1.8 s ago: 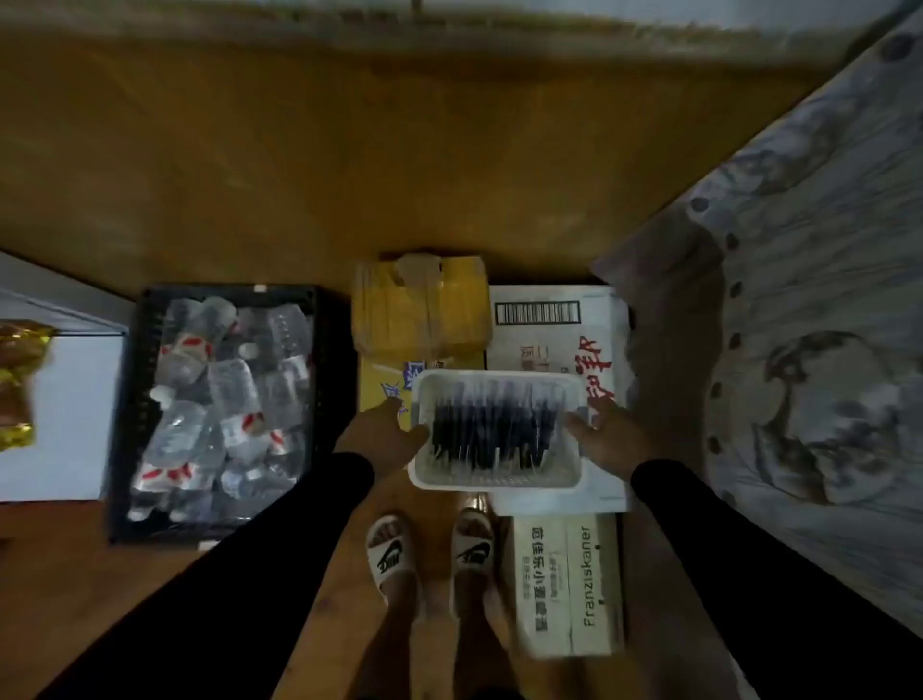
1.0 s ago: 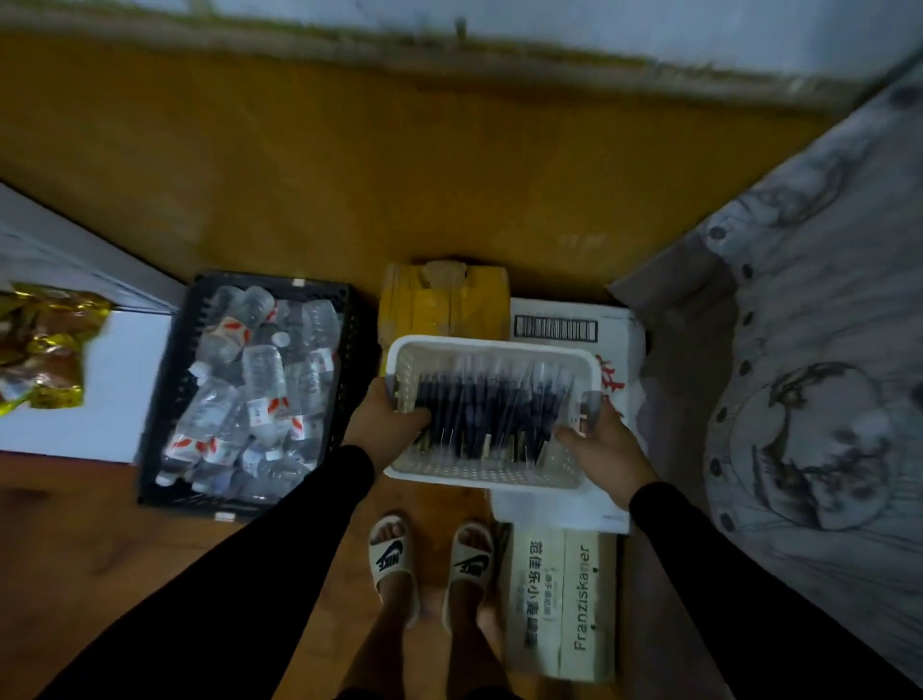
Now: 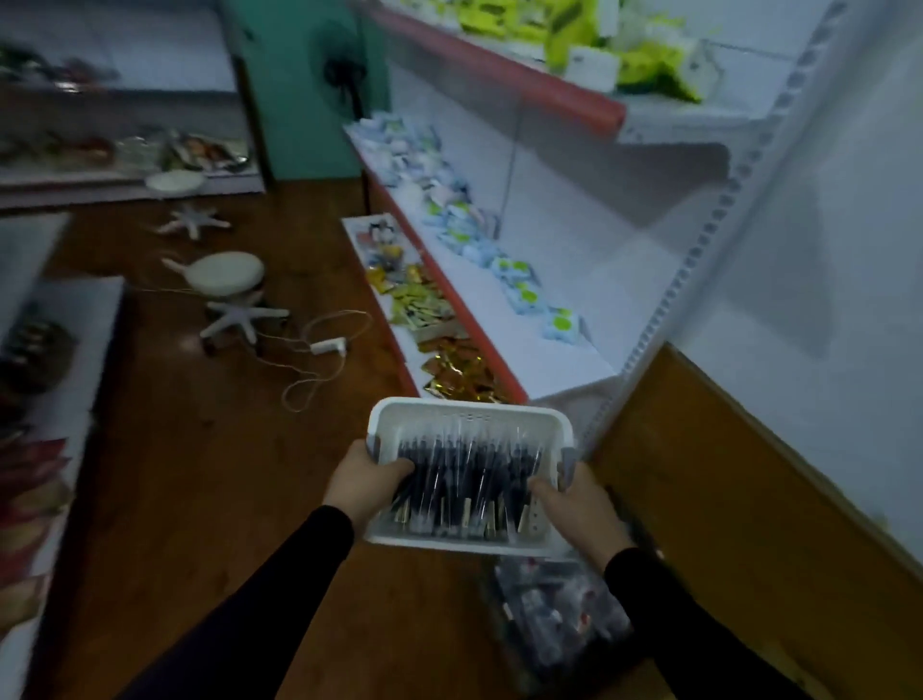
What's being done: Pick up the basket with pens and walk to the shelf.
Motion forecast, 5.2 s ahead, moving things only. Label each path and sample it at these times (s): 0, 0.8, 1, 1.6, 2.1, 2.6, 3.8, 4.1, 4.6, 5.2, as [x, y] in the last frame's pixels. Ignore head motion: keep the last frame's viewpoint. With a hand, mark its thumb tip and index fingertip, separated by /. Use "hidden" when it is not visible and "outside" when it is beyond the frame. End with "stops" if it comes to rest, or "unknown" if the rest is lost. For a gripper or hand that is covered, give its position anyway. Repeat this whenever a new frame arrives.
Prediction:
white plastic basket: [469, 476] [103, 327] [66, 288] [69, 200] [34, 171] [1, 185] [108, 279] [112, 276] [128, 297] [146, 332]
left hand: [411, 462]/[393, 452] [23, 314]/[12, 323] outside [7, 181]/[10, 181] outside outside [94, 275]/[96, 286] [101, 273]/[100, 281] [116, 294]/[117, 306] [133, 333]/[133, 337]
right hand: [528, 474]/[548, 472] [143, 292]/[167, 293] [98, 252]/[118, 258] [86, 173]/[105, 186] [48, 143]/[69, 156] [1, 150]/[16, 162] [98, 257]/[101, 261] [107, 254]/[109, 259] [117, 275]/[122, 281] [133, 313]/[141, 320]

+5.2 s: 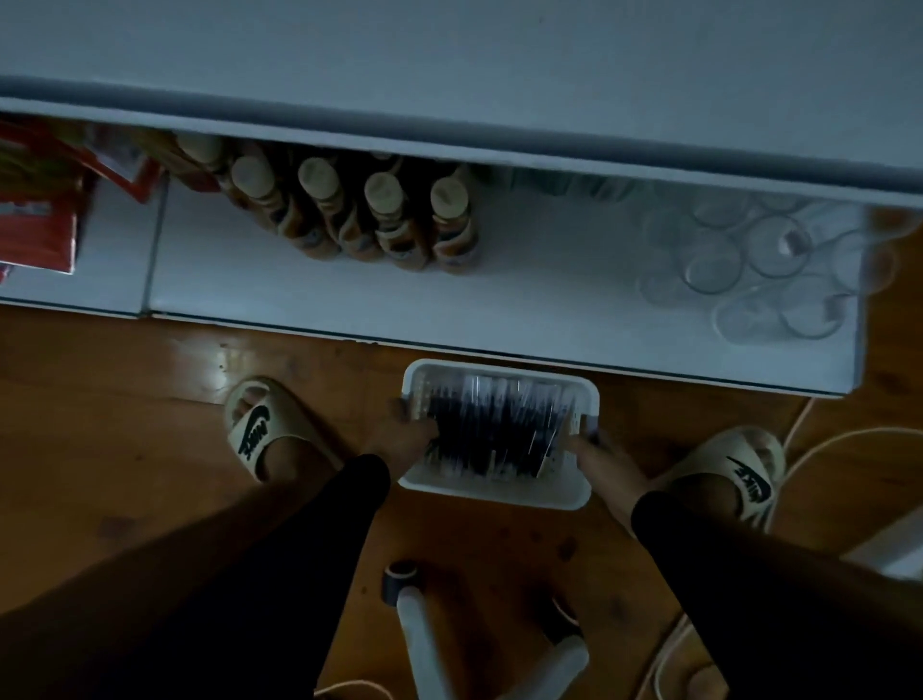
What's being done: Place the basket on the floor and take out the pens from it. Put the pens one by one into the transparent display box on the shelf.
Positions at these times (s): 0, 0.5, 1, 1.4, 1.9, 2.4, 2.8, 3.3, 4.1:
bunch of black pens: hidden hidden [481, 416] [483, 419] [489, 424] [483, 426] [477, 428] [456, 422] outside
left hand: [438, 426]/[426, 420] [445, 398]/[433, 378] [487, 430]/[442, 396] [512, 431]/[468, 404] [520, 428]/[472, 409] [499, 434]/[472, 406] [515, 441]/[487, 409] [502, 459]/[497, 427] unknown
right hand: [552, 429]/[568, 424] [580, 420]/[582, 423] [505, 416]/[525, 414] [511, 405]/[512, 418] [516, 422]/[506, 426] [506, 423]/[507, 415] [499, 425]/[486, 429] [483, 419]/[475, 441] unknown

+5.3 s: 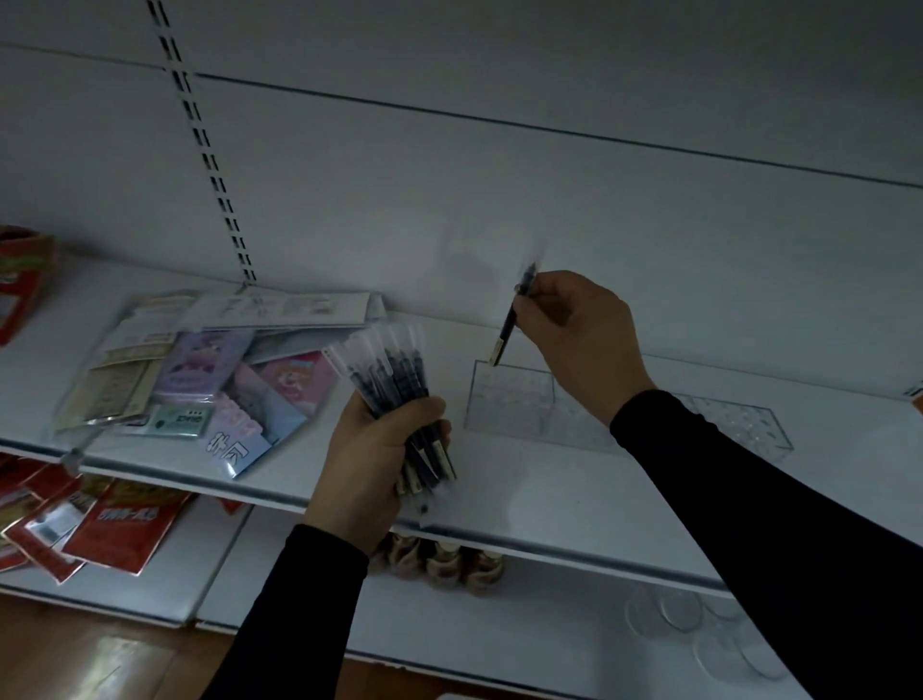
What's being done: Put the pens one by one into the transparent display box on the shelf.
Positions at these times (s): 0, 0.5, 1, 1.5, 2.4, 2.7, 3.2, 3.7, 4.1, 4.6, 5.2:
bunch of black pens: [404, 407] [406, 411] [408, 411] [407, 411] [442, 442] [448, 449] [421, 443] [418, 441] [418, 441] [422, 440] [454, 465]
black pen with clear cap: [515, 310] [515, 314] [504, 330] [500, 339] [494, 346] stops
black pen with clear cap: hidden hidden hidden hidden hidden hidden [542, 315] [529, 316] [519, 341] [514, 352] [510, 352]
left hand: [440, 400]/[427, 392] [444, 403]/[432, 395] [444, 405]/[434, 394] [444, 405]/[435, 395] [477, 433]/[476, 419] [484, 440]/[490, 423] [454, 425]/[445, 421] [451, 427]/[442, 422] [453, 427]/[443, 422] [456, 429]/[450, 426] [496, 464]/[501, 438]
right hand: [519, 297]/[519, 304] [524, 298]/[522, 296] [507, 322]/[505, 324] [502, 328]/[503, 331] [484, 373]/[485, 386] [475, 411]/[472, 419] [561, 278]/[553, 287] [540, 290]/[535, 293] [527, 319]/[523, 325] [522, 343]/[522, 342] [478, 438]/[481, 460]

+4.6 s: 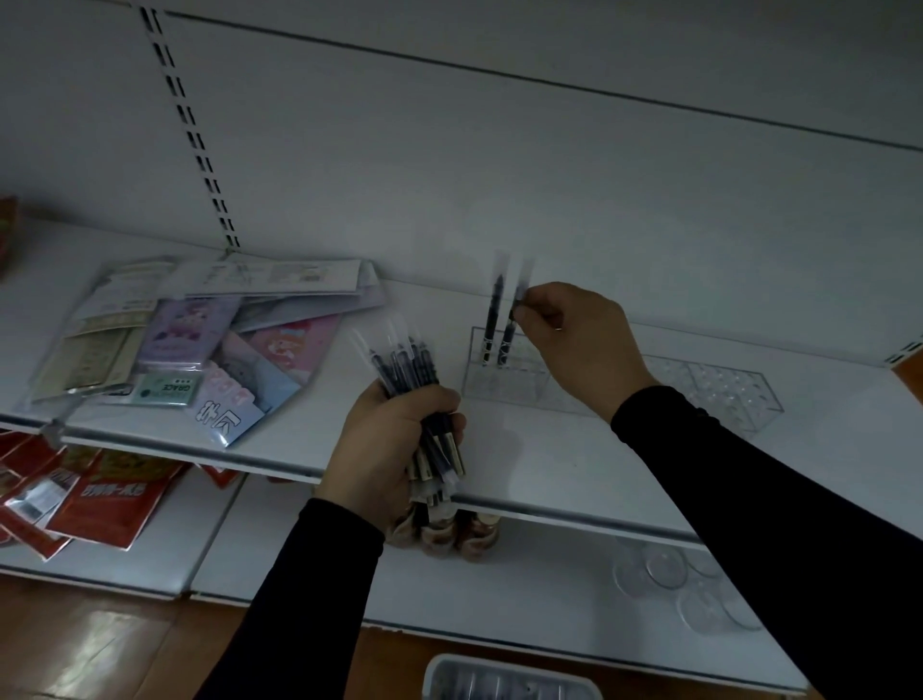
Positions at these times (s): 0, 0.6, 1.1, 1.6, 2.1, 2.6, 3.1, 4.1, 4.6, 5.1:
bunch of black pens: [421, 406] [454, 429] [413, 418] [406, 412] [407, 413] [409, 412] [453, 441] [411, 416] [413, 416] [442, 435]
black pen with clear cap: hidden hidden [534, 314] [509, 299] [501, 311] [496, 322] stops
black pen with clear cap: hidden hidden hidden hidden hidden hidden hidden [524, 303] [510, 324] [506, 327]
left hand: [455, 395]/[449, 392] [497, 428]/[502, 402] [446, 399]/[438, 396] [439, 394]/[428, 391] [441, 394]/[432, 392] [444, 397]/[434, 393] [492, 438]/[503, 422] [445, 398]/[439, 395] [450, 399]/[442, 397] [480, 430]/[490, 419]
right hand: [521, 308]/[520, 308] [478, 403]/[481, 425] [546, 294]/[541, 310] [519, 281]/[512, 292] [511, 295]/[509, 308] [504, 309]/[509, 327] [478, 415]/[472, 424] [544, 272]/[540, 278] [526, 299]/[523, 308] [464, 395]/[456, 410]

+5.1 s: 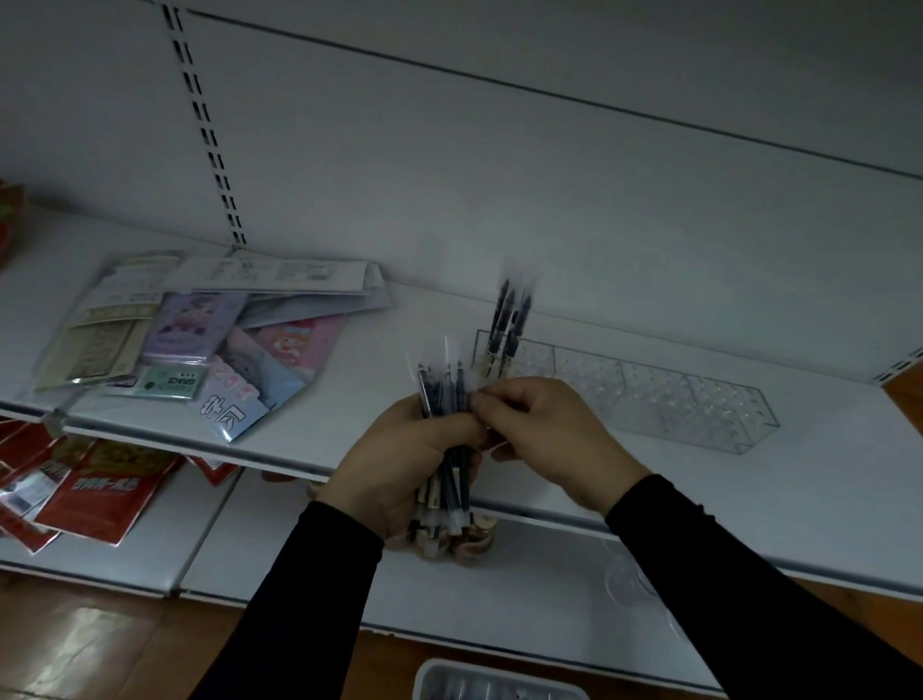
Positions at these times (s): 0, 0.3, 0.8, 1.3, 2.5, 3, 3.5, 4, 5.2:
bunch of black pens: [447, 436] [452, 436] [411, 420] [407, 414] [410, 415] [410, 414] [453, 441] [446, 431] [414, 416]
black pen with clear cap: hidden hidden [536, 297] [524, 288] [511, 315] [499, 339] stops
black pen with clear cap: hidden hidden hidden hidden hidden hidden hidden [503, 386] [545, 305]
left hand: [485, 432]/[495, 422] [490, 437]/[496, 425] [446, 407]/[436, 406] [442, 405]/[436, 405] [446, 407]/[437, 404] [444, 406]/[437, 404] [495, 439]/[498, 420] [491, 430]/[489, 428] [460, 404]/[449, 406]
right hand: [469, 397]/[461, 411] [479, 394]/[477, 405] [573, 254]/[568, 258] [546, 248]/[542, 249] [529, 276]/[533, 275] [514, 305]/[523, 306] [478, 379]/[472, 397] [509, 359]/[507, 372] [565, 277]/[565, 275]

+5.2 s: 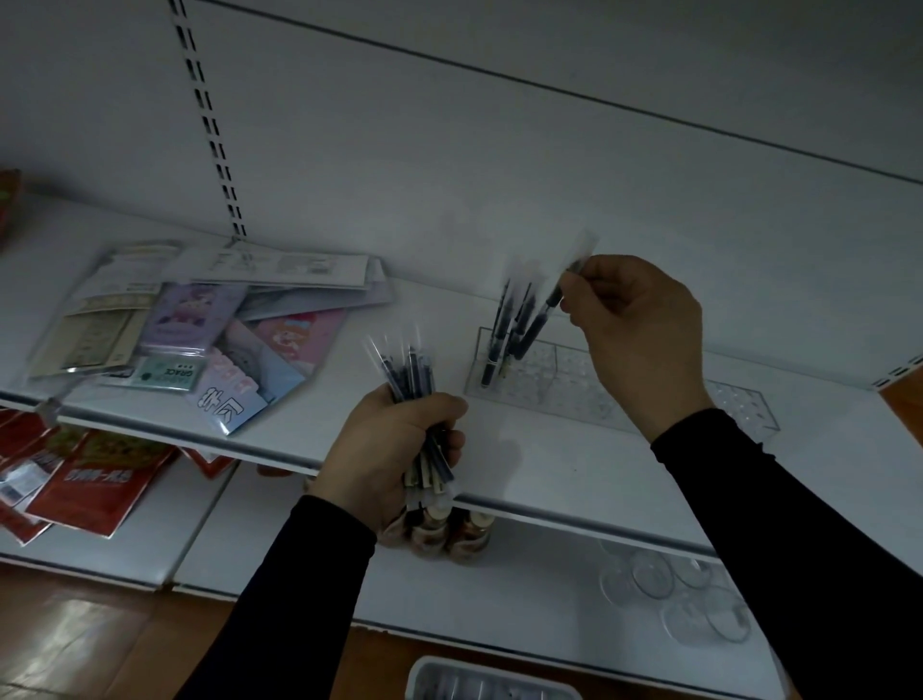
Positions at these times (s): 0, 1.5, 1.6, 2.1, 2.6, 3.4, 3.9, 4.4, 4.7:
bunch of black pens: [415, 413] [498, 456] [497, 455] [442, 425] [439, 424] [439, 421] [477, 436] [439, 423] [436, 422]
black pen with clear cap: [549, 303] [516, 346] stops
black pen with clear cap: hidden hidden hidden [598, 297] [568, 284] [542, 324] stops
black pen with clear cap: hidden hidden hidden hidden hidden hidden hidden [593, 291] [564, 295]
left hand: [462, 401]/[451, 404] [542, 438]/[551, 443] [541, 434]/[546, 437] [474, 399]/[473, 415] [470, 398]/[470, 415] [474, 398]/[473, 413] [517, 416]/[524, 421] [476, 398]/[472, 410] [473, 397]/[468, 410]
right hand: [571, 275]/[570, 273] [527, 432]/[524, 443] [529, 432]/[526, 442] [625, 271]/[610, 275] [589, 258]/[578, 268] [555, 323]/[546, 336] [506, 395]/[505, 405] [616, 257]/[612, 274] [578, 268]/[579, 275]

